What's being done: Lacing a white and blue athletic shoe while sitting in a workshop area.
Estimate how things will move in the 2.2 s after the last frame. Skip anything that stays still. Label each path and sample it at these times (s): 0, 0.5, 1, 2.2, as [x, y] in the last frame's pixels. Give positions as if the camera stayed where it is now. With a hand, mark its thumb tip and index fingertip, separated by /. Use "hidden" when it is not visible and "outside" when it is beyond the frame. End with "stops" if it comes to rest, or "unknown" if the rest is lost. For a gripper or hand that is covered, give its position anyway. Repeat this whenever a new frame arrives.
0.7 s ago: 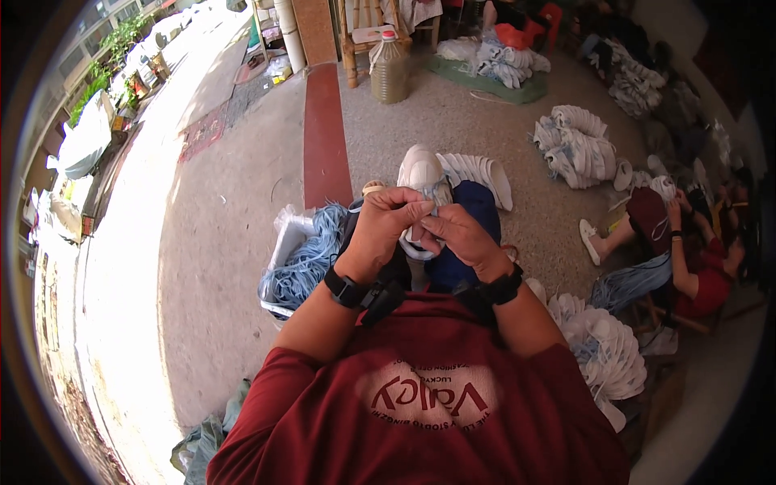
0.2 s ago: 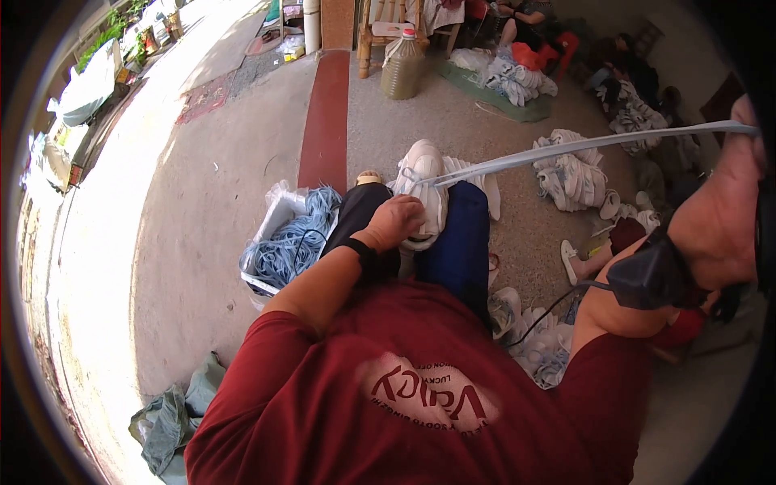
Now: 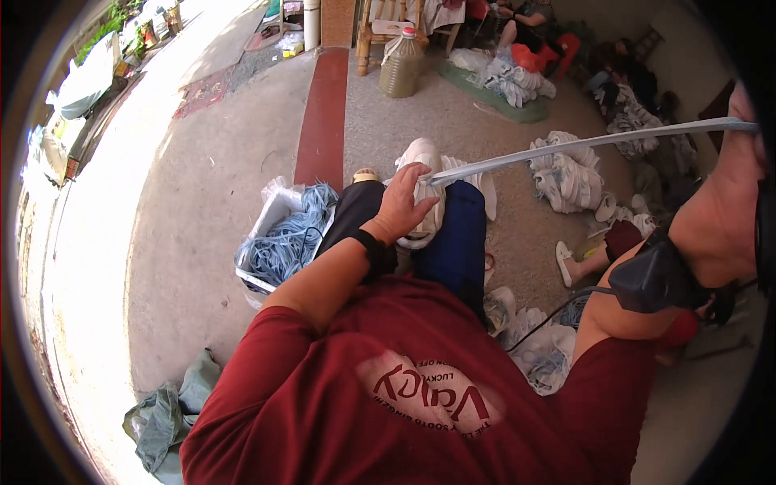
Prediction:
light blue shoelace: [580, 143] [413, 248] [411, 259] [420, 256]
left hand: [434, 198]/[430, 172] [444, 250]/[427, 247] [442, 250]/[422, 249] [465, 240]/[439, 256]

